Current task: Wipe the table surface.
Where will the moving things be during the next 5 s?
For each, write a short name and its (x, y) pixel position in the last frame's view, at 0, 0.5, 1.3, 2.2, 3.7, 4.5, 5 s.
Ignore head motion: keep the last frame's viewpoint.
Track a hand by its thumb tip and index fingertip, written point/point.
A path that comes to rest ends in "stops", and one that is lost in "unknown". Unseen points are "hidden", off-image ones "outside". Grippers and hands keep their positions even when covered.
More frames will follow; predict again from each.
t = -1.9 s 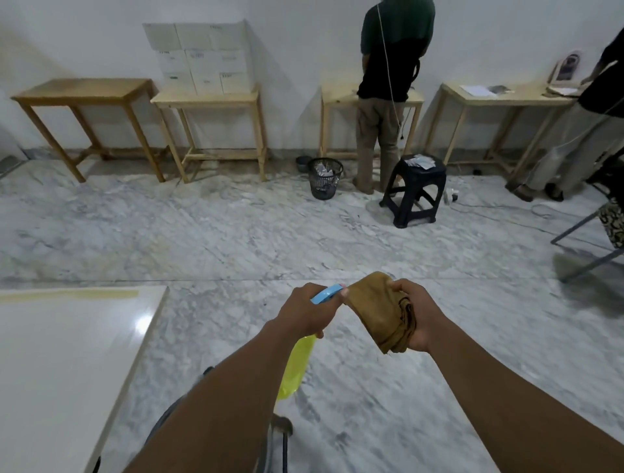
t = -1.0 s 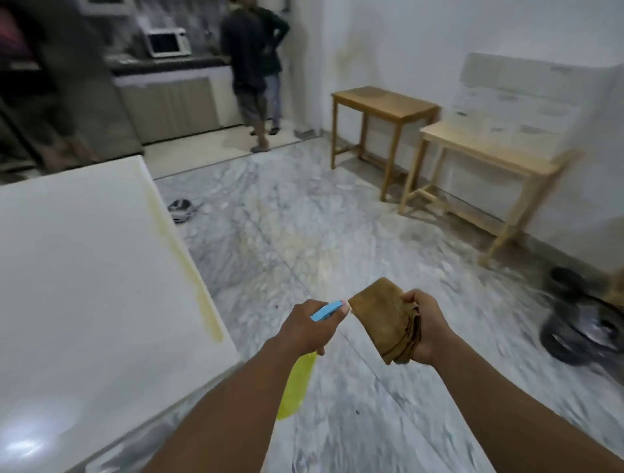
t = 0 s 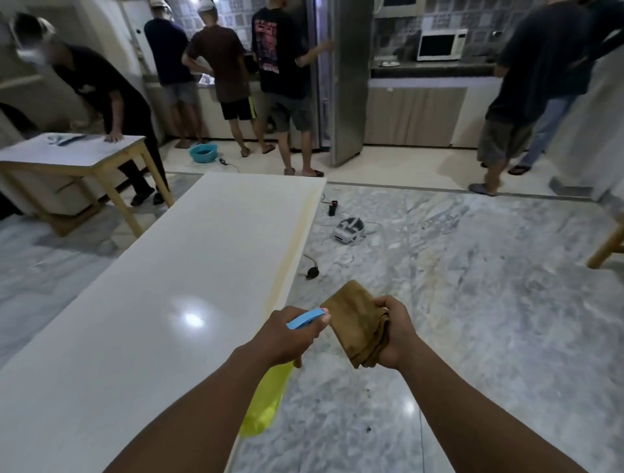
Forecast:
yellow spray bottle with blue top: (278, 376) (285, 229) (280, 165) (271, 180) (186, 349) outside outside
folded brown cloth: (356, 323) (327, 204) (309, 152) (304, 183) (267, 290) (215, 460) (219, 429)
left hand: (331, 312)/(322, 332) (317, 196)/(309, 210) (293, 145)/(291, 157) (279, 160)/(280, 169) (198, 295)/(202, 298) outside (163, 466)/outside
right hand: (371, 297)/(348, 306) (333, 192)/(318, 200) (302, 152)/(310, 157) (295, 178)/(299, 172) (253, 284)/(261, 267) (199, 456)/(210, 414) (205, 403)/(211, 419)

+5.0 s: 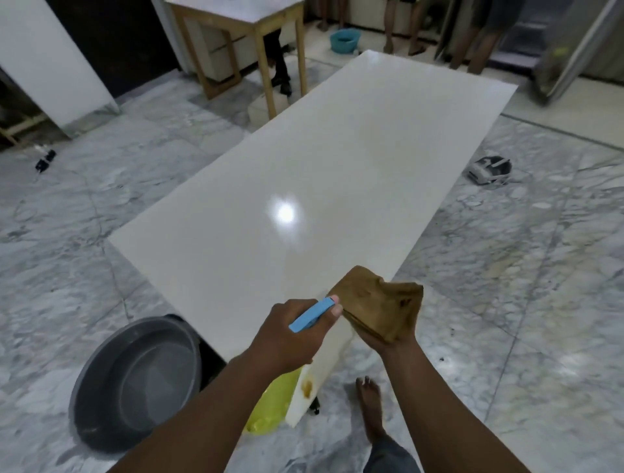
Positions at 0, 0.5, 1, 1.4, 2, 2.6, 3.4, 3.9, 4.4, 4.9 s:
yellow spray bottle with blue top: (285, 382) (365, 239) (353, 224) (346, 239) (239, 376) outside outside outside outside (256, 455)
folded brown cloth: (378, 304) (432, 200) (416, 183) (411, 192) (360, 294) (228, 469) (262, 471) (273, 381) outside (376, 389)
left hand: (341, 306)/(338, 324) (413, 196)/(388, 216) (389, 179)/(374, 201) (377, 192)/(364, 213) (292, 303)/(287, 316) (194, 435)/(173, 468) outside outside (233, 470)/outside (341, 397)/(325, 403)
right hand: (378, 275)/(366, 292) (436, 171)/(420, 184) (415, 162)/(426, 159) (400, 183)/(415, 172) (346, 286)/(364, 265) (239, 450)/(237, 427) (271, 443)/(257, 442) (286, 425)/(265, 381) outside (418, 364)/(367, 353)

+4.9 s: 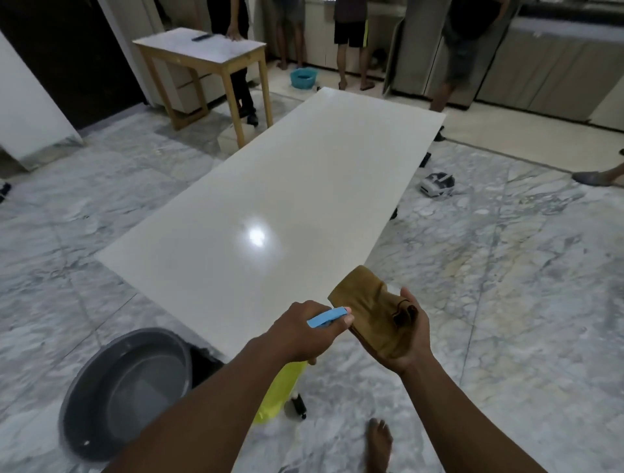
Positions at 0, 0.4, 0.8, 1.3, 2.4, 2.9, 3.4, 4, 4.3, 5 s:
yellow spray bottle with blue top: (291, 372) (403, 250) (452, 195) (481, 114) (446, 92) (440, 86) (429, 100) (398, 147) (374, 164) (327, 213)
folded brown cloth: (373, 312) (471, 214) (524, 173) (524, 102) (465, 86) (443, 104) (439, 114) (414, 159) (408, 168) (381, 215)
left hand: (351, 316)/(337, 331) (458, 208)/(439, 223) (501, 164)/(474, 182) (521, 88)/(506, 104) (461, 74)/(455, 86) (453, 70)/(444, 86) (442, 80)/(431, 97) (405, 125)/(406, 126) (382, 136)/(384, 141) (349, 172)/(350, 177)
right hand: (401, 286)/(364, 290) (497, 183)/(459, 194) (542, 148)/(509, 161) (541, 90)/(520, 96) (464, 86)/(464, 85) (444, 102)/(449, 101) (439, 112)/(447, 110) (412, 157)/(423, 155) (408, 165)/(419, 163) (380, 212)/(394, 207)

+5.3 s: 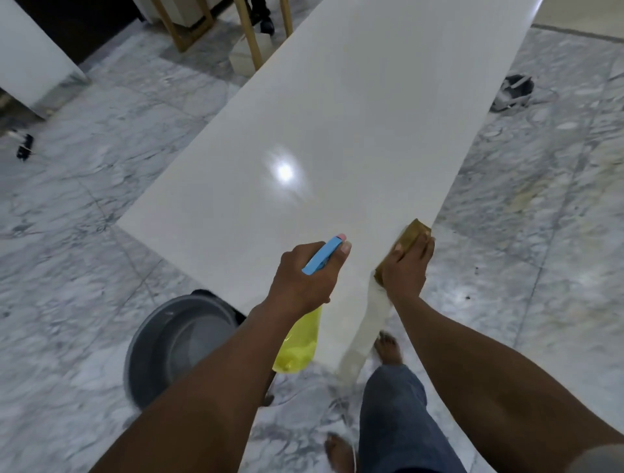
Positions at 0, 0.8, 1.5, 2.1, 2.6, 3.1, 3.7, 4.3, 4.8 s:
yellow spray bottle with blue top: (306, 322) (187, 472) outside outside outside outside (128, 115) (135, 145) (145, 155)
folded brown cloth: (404, 248) (349, 360) outside (43, 281) (3, 211) (71, 175) (138, 180) (165, 203) (166, 209)
left hand: (348, 241)/(350, 246) (235, 383)/(238, 387) outside outside outside outside/(3, 125) (144, 98)/(153, 111) (138, 141)/(162, 149) (140, 158)/(179, 156)
right hand: (401, 246)/(424, 235) (342, 364)/(371, 347) (205, 457)/(176, 464) (58, 254)/(39, 263) outside/(20, 195) (72, 168)/(78, 166) (145, 165)/(154, 175) (154, 194)/(171, 201) (158, 185)/(173, 205)

